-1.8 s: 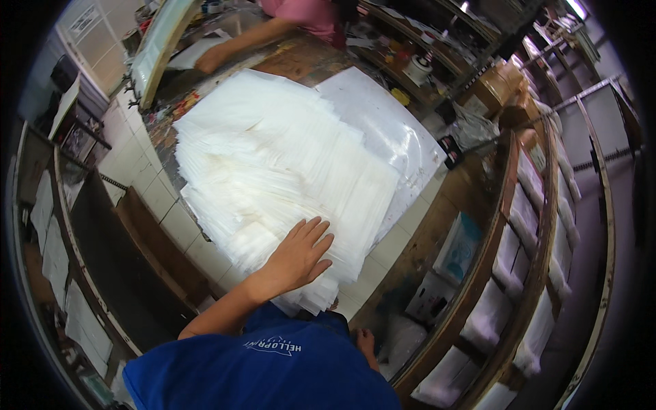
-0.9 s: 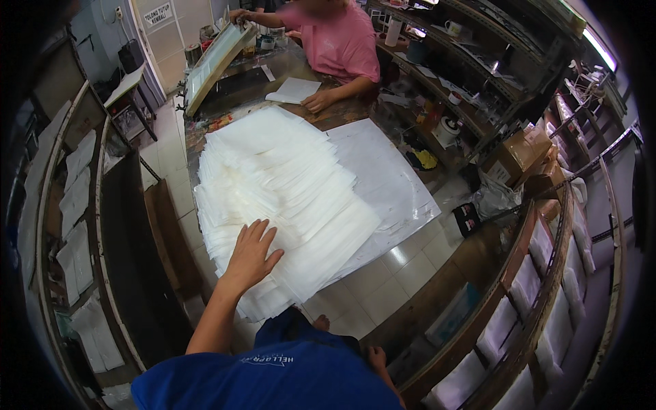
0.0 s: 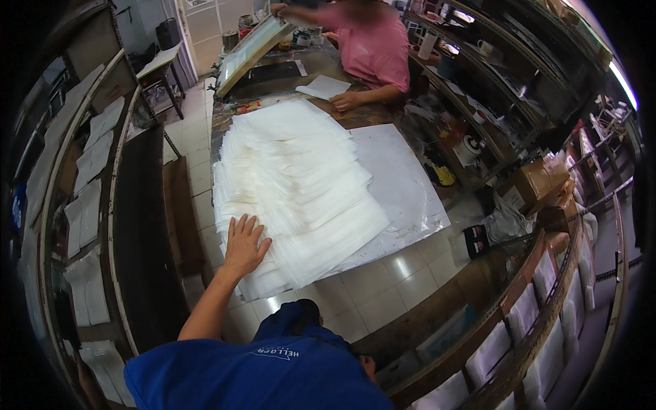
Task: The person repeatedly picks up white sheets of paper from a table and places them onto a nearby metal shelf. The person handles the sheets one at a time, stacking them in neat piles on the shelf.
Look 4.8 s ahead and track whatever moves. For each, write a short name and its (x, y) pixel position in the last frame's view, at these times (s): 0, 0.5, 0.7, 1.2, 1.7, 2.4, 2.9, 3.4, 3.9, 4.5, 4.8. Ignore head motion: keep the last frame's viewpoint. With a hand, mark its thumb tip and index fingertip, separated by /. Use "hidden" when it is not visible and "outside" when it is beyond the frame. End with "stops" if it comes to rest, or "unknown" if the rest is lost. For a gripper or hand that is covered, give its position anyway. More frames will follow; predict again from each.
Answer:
white printed sheet: (324, 87) (324, 87) (324, 87) (324, 87) (348, 154) (376, 217) (392, 319) outside outside outside hidden
left hand: (268, 241)/(261, 228) (268, 241)/(263, 229) (268, 243)/(262, 230) (267, 243)/(262, 231) (344, 182)/(344, 173) (369, 242)/(368, 238) (383, 339)/(386, 337) (347, 383)/(352, 382) (343, 372)/(349, 369) (340, 368)/(347, 365) (342, 373)/(348, 368)
right hand: (360, 355)/(362, 356) (366, 338)/(368, 339) (368, 333)/(370, 334) (364, 319)/(365, 322) (368, 331)/(371, 334) (383, 306)/(391, 300) (397, 340)/(398, 334) outside unknown

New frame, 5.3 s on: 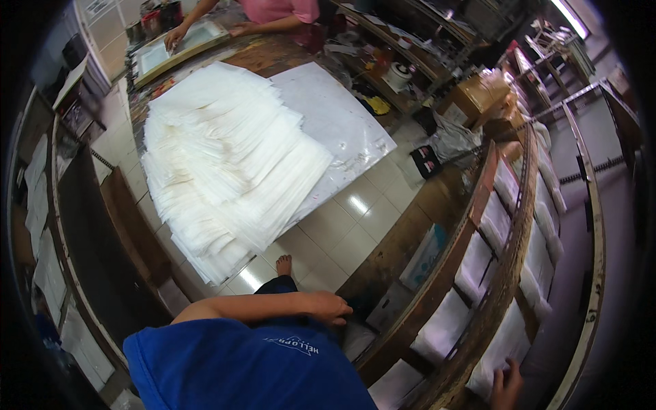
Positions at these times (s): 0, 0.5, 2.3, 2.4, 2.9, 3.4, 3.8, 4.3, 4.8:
white printed sheet: hidden hidden (174, 19) (174, 19) (174, 19) (248, 76) (246, 85) (303, 89) (355, 103)
left hand: (343, 323)/(345, 313) (334, 277)/(336, 270) (180, 152)/(177, 140) (178, 147)/(174, 137) (233, 110)/(229, 105) (261, 126)/(261, 123) (264, 123)/(263, 123) (309, 184)/(308, 182) (310, 164)/(328, 157)
right hand: (496, 375)/(509, 363) (394, 265)/(395, 250) (197, 148)/(205, 127) (207, 147)/(212, 125) (359, 200)/(357, 194) (341, 215)/(340, 209) (321, 200)/(319, 191) (315, 181)/(311, 171) (365, 190)/(363, 185)

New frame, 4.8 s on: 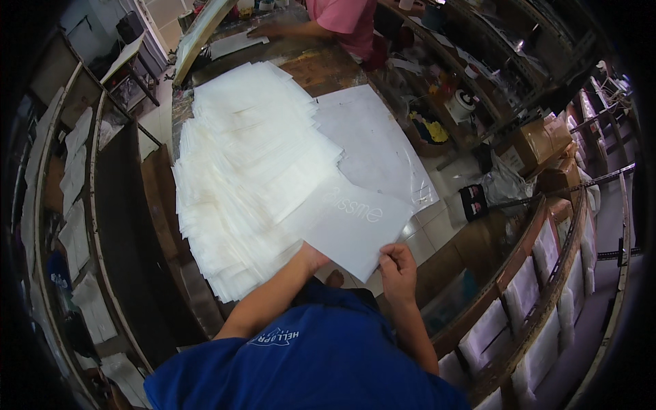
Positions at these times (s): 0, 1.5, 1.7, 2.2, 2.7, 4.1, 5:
white printed sheet: (345, 223) (390, 236) (431, 283) outside outside hidden hidden
white printed sheet: (236, 44) (236, 44) (236, 44) (236, 44) (236, 44) (236, 44) (308, 155)
left hand: (333, 212)/(353, 207) (293, 188)/(313, 180) (249, 222)/(274, 222) outside outside (312, 167)/(308, 158) (337, 173)/(334, 173)
right hand: (382, 254)/(381, 248) (389, 280)/(387, 274) (391, 282)/(389, 275) outside outside (412, 274)/(417, 263) (385, 218)/(380, 199)

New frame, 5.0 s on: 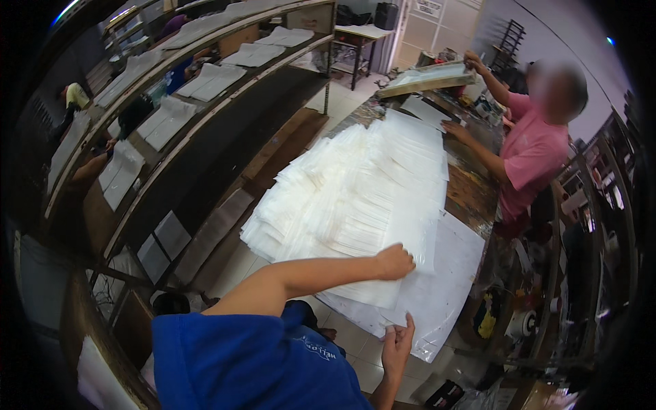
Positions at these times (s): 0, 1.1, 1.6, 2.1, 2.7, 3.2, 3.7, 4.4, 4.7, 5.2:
white printed sheet: (402, 238) (406, 332) (407, 330) outside hidden hidden hidden hidden hidden hidden
left hand: (403, 270)/(402, 267) (410, 287)/(425, 302) (416, 308)/(429, 307) (424, 299)/(428, 315) (423, 332)/(420, 345) (419, 346)/(416, 358) (413, 341)/(410, 351) (406, 317)/(407, 327) (385, 273)/(391, 280) (369, 274)/(376, 264)
right hand: (391, 328)/(403, 315) (400, 383)/(403, 380) (398, 384)/(401, 380) outside unknown

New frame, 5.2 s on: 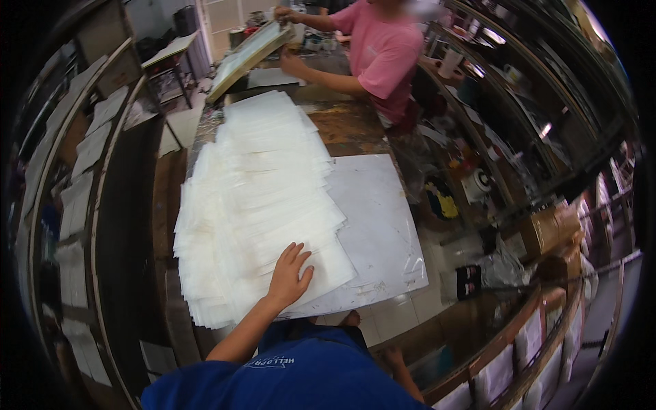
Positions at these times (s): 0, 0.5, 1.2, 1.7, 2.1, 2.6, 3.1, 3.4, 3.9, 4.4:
white printed sheet: (275, 77) (275, 77) (275, 77) (319, 169) (417, 279) outside outside outside outside outside
left hand: (311, 269)/(309, 255) (314, 275)/(311, 258) (317, 218)/(316, 206) (310, 194)/(308, 194) (387, 296)/(390, 293) (419, 327)/(422, 325) (417, 337)/(419, 335) (411, 337)/(414, 335) (409, 333)/(413, 330) (405, 327)/(409, 324)
right hand: (384, 348)/(382, 351) (383, 327)/(382, 326) (377, 338)/(377, 338) (379, 332)/(378, 331) (401, 299)/(405, 291) outside unknown

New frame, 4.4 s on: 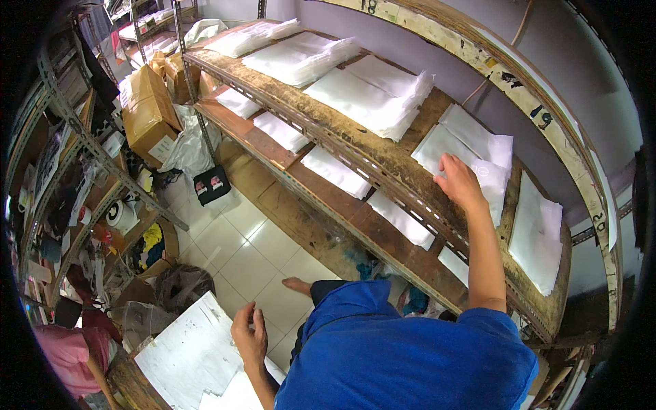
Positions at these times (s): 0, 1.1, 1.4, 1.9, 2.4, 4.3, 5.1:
white printed sheet: hidden hidden hidden hidden hidden (193, 355) (190, 306)
left hand: (257, 312)/(253, 306) (222, 408)/outside (241, 395)/outside (242, 396)/outside (227, 409)/outside (217, 317)/(220, 308) (175, 334)/(167, 312)
right hand: (439, 179)/(446, 169) (218, 245)/(217, 240) (217, 262)/(212, 259) (207, 285)/(200, 285) (208, 290)/(201, 289) (187, 333)/(184, 332) (214, 259)/(208, 259)

